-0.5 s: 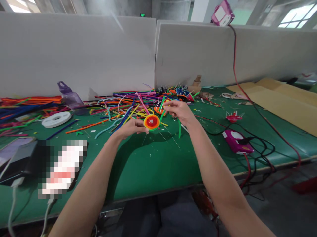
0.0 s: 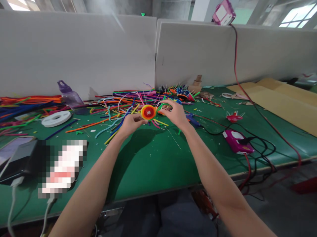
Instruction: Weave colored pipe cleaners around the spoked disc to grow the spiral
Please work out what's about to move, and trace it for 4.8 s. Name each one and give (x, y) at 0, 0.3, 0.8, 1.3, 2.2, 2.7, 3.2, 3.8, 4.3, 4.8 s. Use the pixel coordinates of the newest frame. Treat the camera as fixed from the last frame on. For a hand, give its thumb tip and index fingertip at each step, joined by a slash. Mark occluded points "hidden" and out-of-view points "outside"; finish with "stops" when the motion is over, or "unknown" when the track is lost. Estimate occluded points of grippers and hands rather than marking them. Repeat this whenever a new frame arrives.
spoked disc with red, orange and yellow spiral: (148, 113) (145, 109) (147, 109) (149, 106) (149, 106) (148, 106) (149, 107) (154, 102) (152, 103) (152, 103)
left hand: (149, 122)/(145, 124) (148, 118)/(143, 121) (150, 119)/(146, 120) (151, 116)/(150, 117) (148, 114)/(146, 116) (148, 114)/(146, 116) (149, 115)/(147, 117) (132, 113)/(134, 113) unknown
right hand: (160, 110)/(160, 103) (156, 110)/(154, 111) (150, 112)/(154, 117) (151, 111)/(155, 117) (153, 113)/(156, 117) (151, 114)/(156, 118) (151, 113)/(155, 117) (156, 109)/(160, 114) stops

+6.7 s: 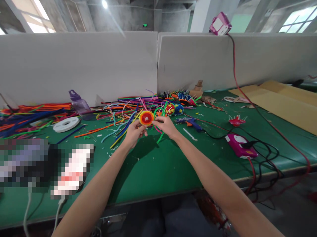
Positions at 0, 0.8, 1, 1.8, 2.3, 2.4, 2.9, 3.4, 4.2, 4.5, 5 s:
spoked disc with red, orange and yellow spiral: (147, 118) (143, 116) (144, 118) (145, 119) (148, 117) (148, 116) (146, 119) (145, 119) (145, 121) (144, 120) (137, 117)
green pipe cleaner: (162, 115) (167, 110) (164, 112) (161, 112) (164, 112) (163, 111) (160, 114) (160, 114) (161, 113) (161, 114) (163, 111)
right hand: (151, 121)/(155, 125) (162, 111)/(163, 115) (157, 114)/(159, 118) (152, 117)/(156, 122) (154, 117)/(157, 121) (154, 117)/(156, 121) (150, 119)/(153, 123) (153, 118)/(156, 121) (153, 118)/(155, 122) (153, 118)/(155, 123) (165, 108)/(166, 111)

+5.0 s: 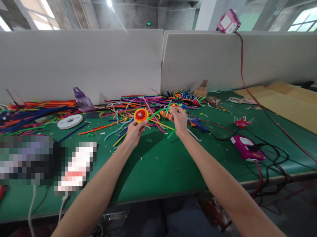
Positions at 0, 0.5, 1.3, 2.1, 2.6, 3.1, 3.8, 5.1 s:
spoked disc with red, orange and yellow spiral: (141, 115) (133, 112) (145, 117) (154, 125) (162, 137) (166, 137) (168, 138) (149, 118)
green pipe cleaner: (167, 110) (166, 109) (168, 110) (168, 112) (172, 120) (169, 109) (156, 126) (142, 128)
left hand: (149, 121)/(145, 121) (142, 118)/(138, 118) (149, 125)/(146, 125) (157, 135)/(153, 134) (161, 148)/(160, 146) (165, 149)/(163, 147) (169, 148)/(165, 148) (151, 127)/(149, 128)
right hand: (170, 107)/(170, 110) (169, 107)/(168, 112) (174, 110)/(170, 110) (174, 108)/(169, 109) (170, 110)/(168, 111) (167, 109)/(169, 94) (154, 120)/(151, 118) (144, 133)/(138, 135)

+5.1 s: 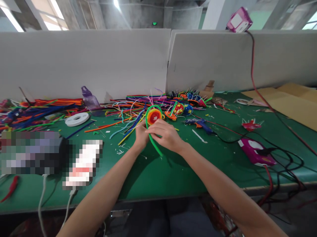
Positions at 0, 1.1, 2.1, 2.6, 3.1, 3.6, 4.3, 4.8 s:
spoked disc with red, orange and yellow spiral: (155, 117) (148, 114) (157, 116) (154, 116) (153, 117) (152, 117) (156, 118) (159, 122)
green pipe cleaner: (148, 127) (153, 123) (156, 125) (158, 125) (157, 123) (157, 123) (154, 111) (155, 119)
left hand: (156, 126)/(154, 128) (154, 122)/(151, 123) (160, 124)/(158, 120) (158, 124)/(158, 123) (159, 124)/(158, 122) (160, 127)/(157, 123) (161, 129)/(159, 126) (160, 132)/(157, 132)
right hand: (150, 132)/(143, 135) (156, 127)/(154, 124) (160, 121)/(161, 122) (157, 122)/(162, 124) (156, 123)/(161, 125) (157, 123)/(161, 125) (161, 119)/(160, 111) (153, 124)/(154, 111)

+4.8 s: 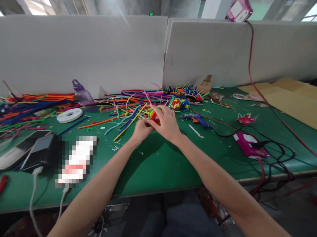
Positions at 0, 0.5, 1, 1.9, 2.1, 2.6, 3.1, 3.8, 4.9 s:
spoked disc with red, orange and yellow spiral: (155, 117) (154, 116) (151, 112) (145, 110) (146, 110) (149, 112) (152, 110) (152, 110) (139, 105)
green pipe cleaner: (150, 114) (149, 112) (150, 104) (152, 118) (153, 118) (154, 119) (156, 118) (157, 117) (150, 101)
left hand: (156, 127)/(153, 128) (156, 125)/(153, 125) (157, 122)/(154, 119) (152, 118)/(149, 117) (153, 119)/(150, 117) (157, 122)/(154, 118) (155, 119)/(153, 121) (154, 119)/(153, 121) (142, 109)/(138, 115)
right hand: (149, 119)/(149, 105) (151, 117)/(151, 105) (158, 112)/(157, 98) (156, 120)/(156, 123) (156, 121)/(153, 120) (154, 117)/(157, 121) (156, 116)/(159, 120) (155, 115)/(160, 120) (154, 115)/(157, 112)

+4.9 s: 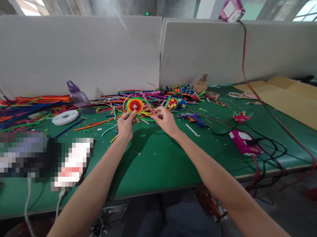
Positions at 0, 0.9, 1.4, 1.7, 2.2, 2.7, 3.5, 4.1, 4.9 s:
spoked disc with red, orange and yellow spiral: (135, 106) (137, 108) (142, 110) (145, 110) (147, 111) (148, 112) (151, 112) stops
green pipe cleaner: (146, 102) (149, 106) (153, 106) (155, 107) (155, 110) (155, 112) (158, 112) (156, 114) (159, 124)
left hand: (138, 110)/(135, 116) (140, 111)/(137, 114) (146, 116)/(143, 117) (148, 117)/(144, 120) (149, 118)/(145, 121) (150, 118)/(146, 120) (153, 120)/(151, 120) stops
right hand: (151, 116)/(154, 113) (157, 111)/(156, 115) (160, 110)/(158, 111) (160, 113)/(157, 113) (157, 113)/(156, 115) (154, 116)/(154, 119) (160, 117)/(159, 120) (155, 118)/(155, 121) (153, 121)/(157, 120)

